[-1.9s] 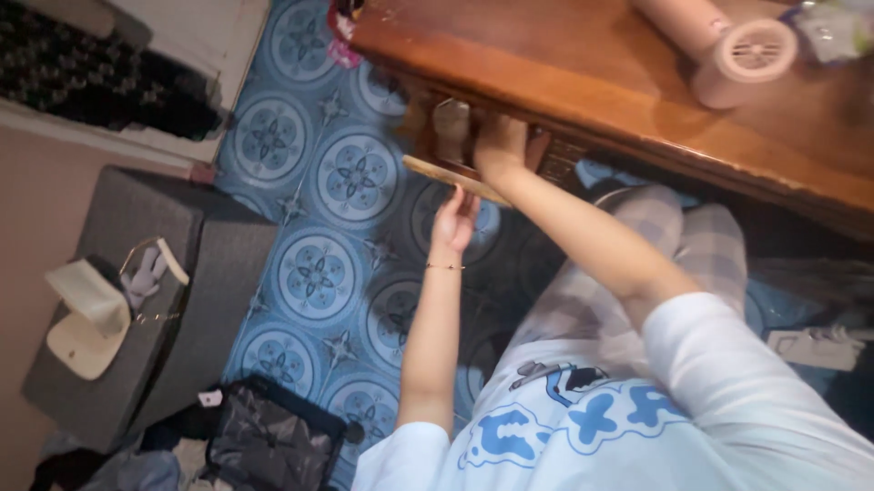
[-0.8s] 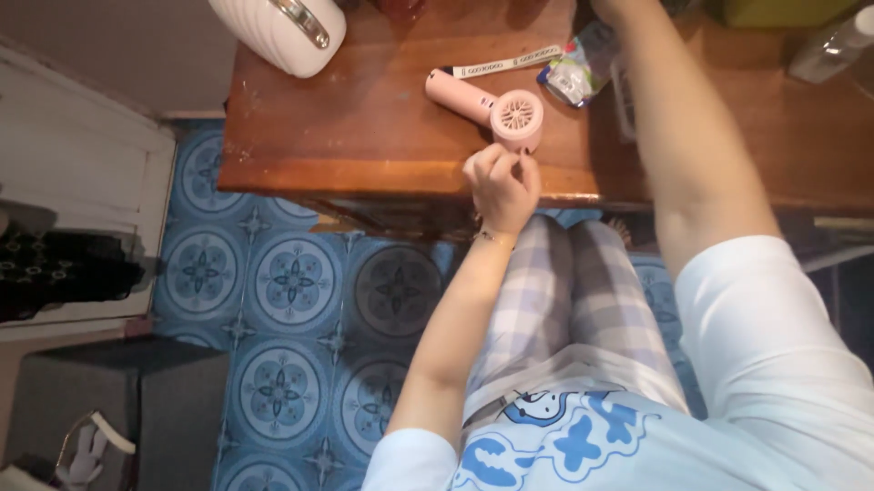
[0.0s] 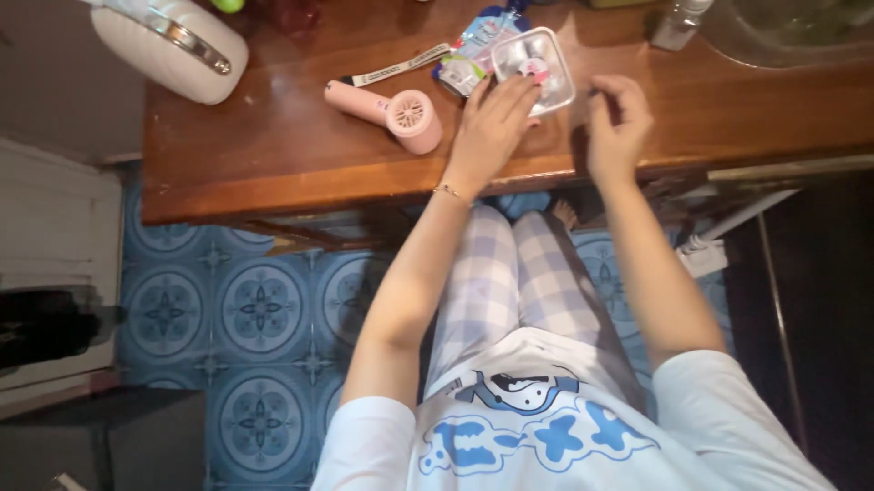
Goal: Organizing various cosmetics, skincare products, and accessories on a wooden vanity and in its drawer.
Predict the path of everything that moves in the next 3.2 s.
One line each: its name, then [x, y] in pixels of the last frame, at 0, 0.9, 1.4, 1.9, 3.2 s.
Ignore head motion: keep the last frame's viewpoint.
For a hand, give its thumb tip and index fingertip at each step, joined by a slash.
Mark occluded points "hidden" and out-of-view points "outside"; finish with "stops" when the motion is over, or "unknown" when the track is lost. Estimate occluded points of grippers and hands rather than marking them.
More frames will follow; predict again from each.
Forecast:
left hand: [534, 121]/[534, 85] [522, 137]/[534, 100] [514, 122]/[531, 104] [504, 124]/[510, 119] [520, 107]/[519, 92]
right hand: [594, 94]/[593, 83] [588, 94]/[588, 82] [586, 95]/[587, 83] [582, 93]/[583, 80] [533, 135]/[529, 119]

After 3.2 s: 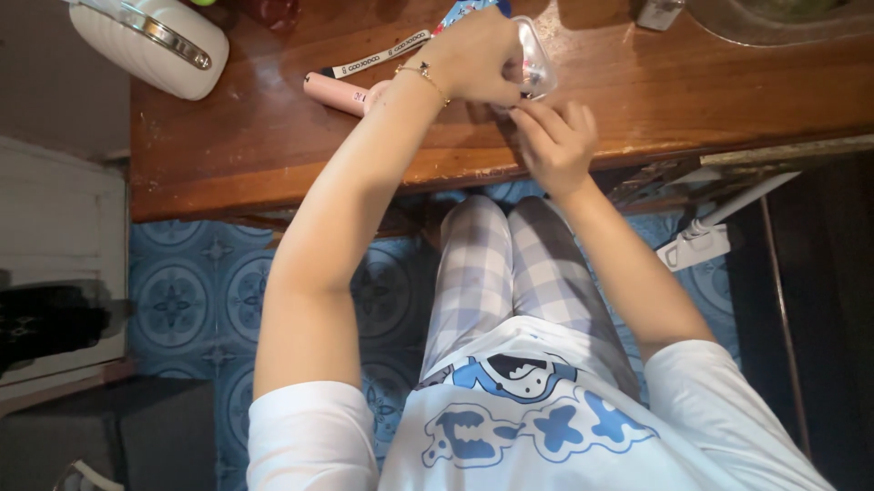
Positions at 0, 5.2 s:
clear plastic box with pink sticker: [530, 60] [516, 71]
left hand: [508, 97]/[507, 80] [508, 109]/[477, 58]

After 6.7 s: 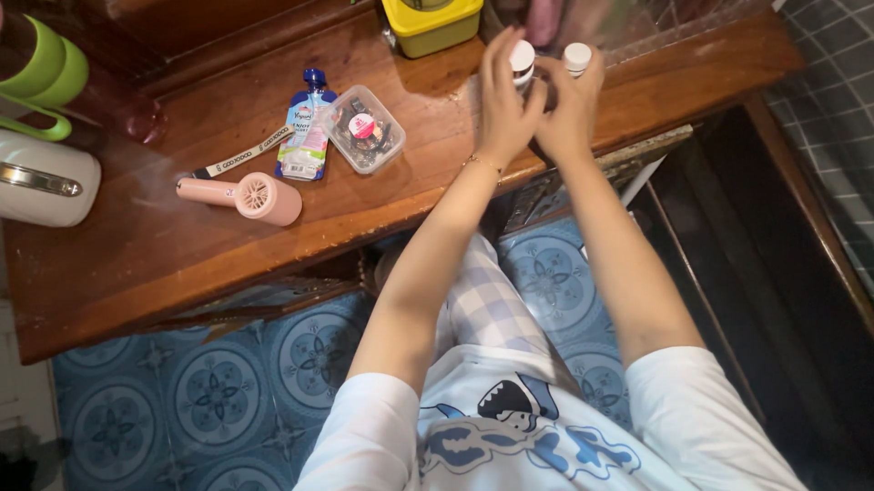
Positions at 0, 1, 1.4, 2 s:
small clear bottle with white cap: [575, 63] [626, 57] [596, 63] [581, 88]
white pill bottle: [519, 64] [502, 71] [514, 76] [521, 72]
clear rotating cosmetics organizer: [567, 22] [557, 47] [562, 44] [568, 48]
left hand: [540, 76]/[522, 29] [521, 78]/[494, 44] [531, 83]/[514, 50] [535, 83]/[524, 50]
right hand: [541, 77]/[544, 61] [582, 73]/[608, 28] [565, 89]/[560, 58] [572, 92]/[599, 60]

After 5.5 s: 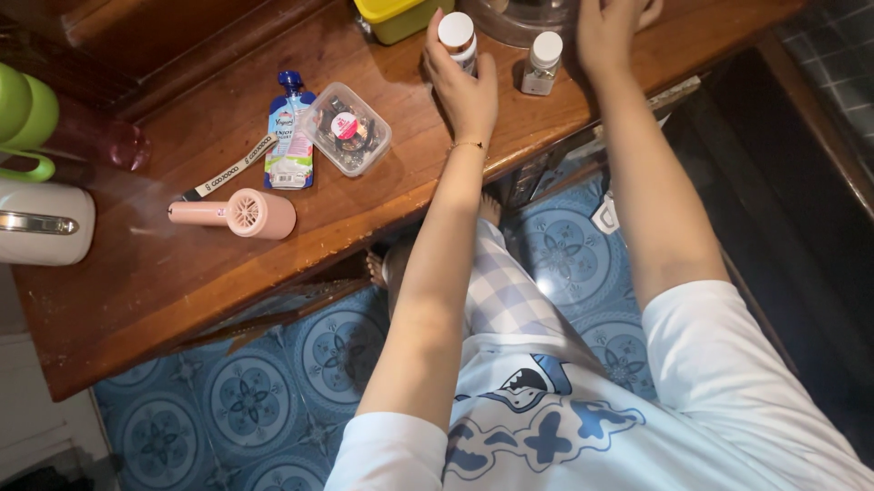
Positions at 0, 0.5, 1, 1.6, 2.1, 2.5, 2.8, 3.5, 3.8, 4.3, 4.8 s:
small clear bottle with white cap: [541, 64] [530, 58] outside outside hidden hidden hidden [557, 7] stops
white pill bottle: [457, 42] [457, 36] [461, 39] [462, 35] [548, 38] [569, 6] [569, 7] [584, 4] outside outside outside
clear rotating cosmetics organizer: hidden [528, 5] [528, 5] [528, 5] [528, 5] [527, 13] [527, 16] [538, 14] [540, 11] [542, 10] outside
left hand: [478, 52]/[437, 12] [478, 53]/[437, 12] [480, 53]/[441, 14] [488, 43]/[439, 12] [532, 64]/[517, 13] [523, 47]/outside [526, 51]/[502, 0] outside outside outside outside

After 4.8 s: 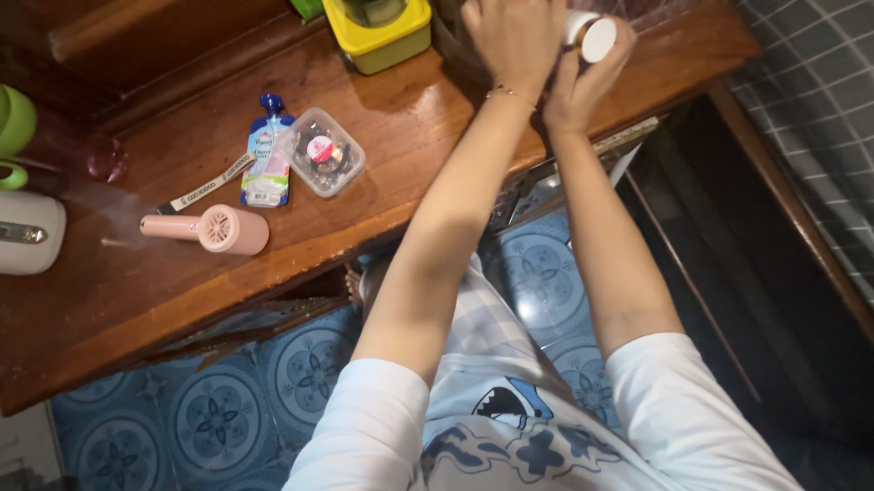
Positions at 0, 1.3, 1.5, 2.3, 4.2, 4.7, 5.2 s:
clear plastic box with pink sticker: [322, 153] [322, 153] [322, 153] [323, 159] [305, 38] [288, 34] [304, 34]
white pill bottle: [587, 35] hidden hidden hidden [575, 3] stops
clear rotating cosmetics organizer: [471, 30] [533, 50] [533, 53] [546, 15] stops
left hand: outside/[540, 1] [484, 17]/[472, 18] [494, 17]/[481, 29] [368, 171]/[300, 164] [349, 59]/[277, 41] [338, 62]/[277, 47] [348, 68]/[264, 45]
right hand: [571, 44]/[612, 14] [577, 39]/[591, 19] [581, 41]/[595, 20] [529, 76]/[561, 46] [418, 58]/[442, 9] [375, 10]/outside [391, 3]/outside

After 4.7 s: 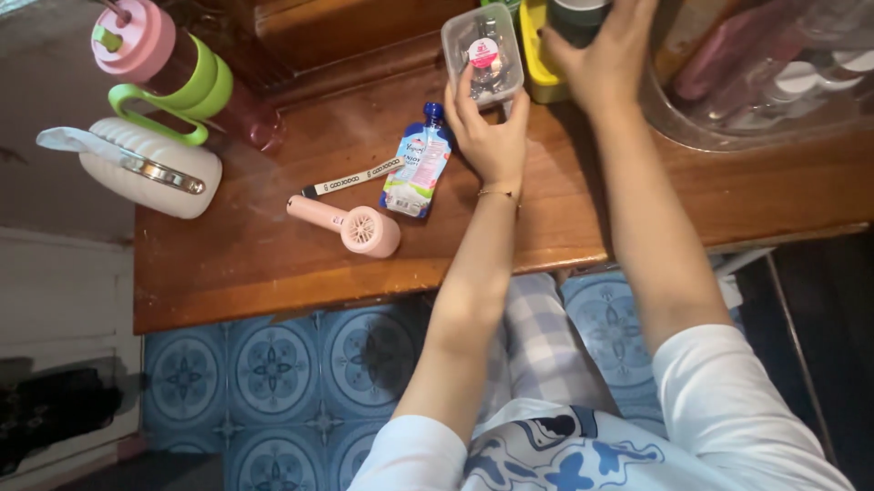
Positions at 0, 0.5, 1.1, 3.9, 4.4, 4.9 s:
pink handheld fan with strap: [347, 224] [347, 224] [320, 203] hidden hidden hidden
clear plastic box with pink sticker: [482, 56] [488, 54] [491, 79] stops
left hand: [516, 89]/[470, 65] [516, 93]/[451, 58] [364, 199]/[351, 165] [415, 61]/[410, 73] [449, 59]/[438, 68] unknown
right hand: [558, 42]/outside [574, 37]/outside [523, 107]/[538, 63] [548, 97]/[562, 59] [546, 98]/[556, 63] [545, 93]/[560, 56]

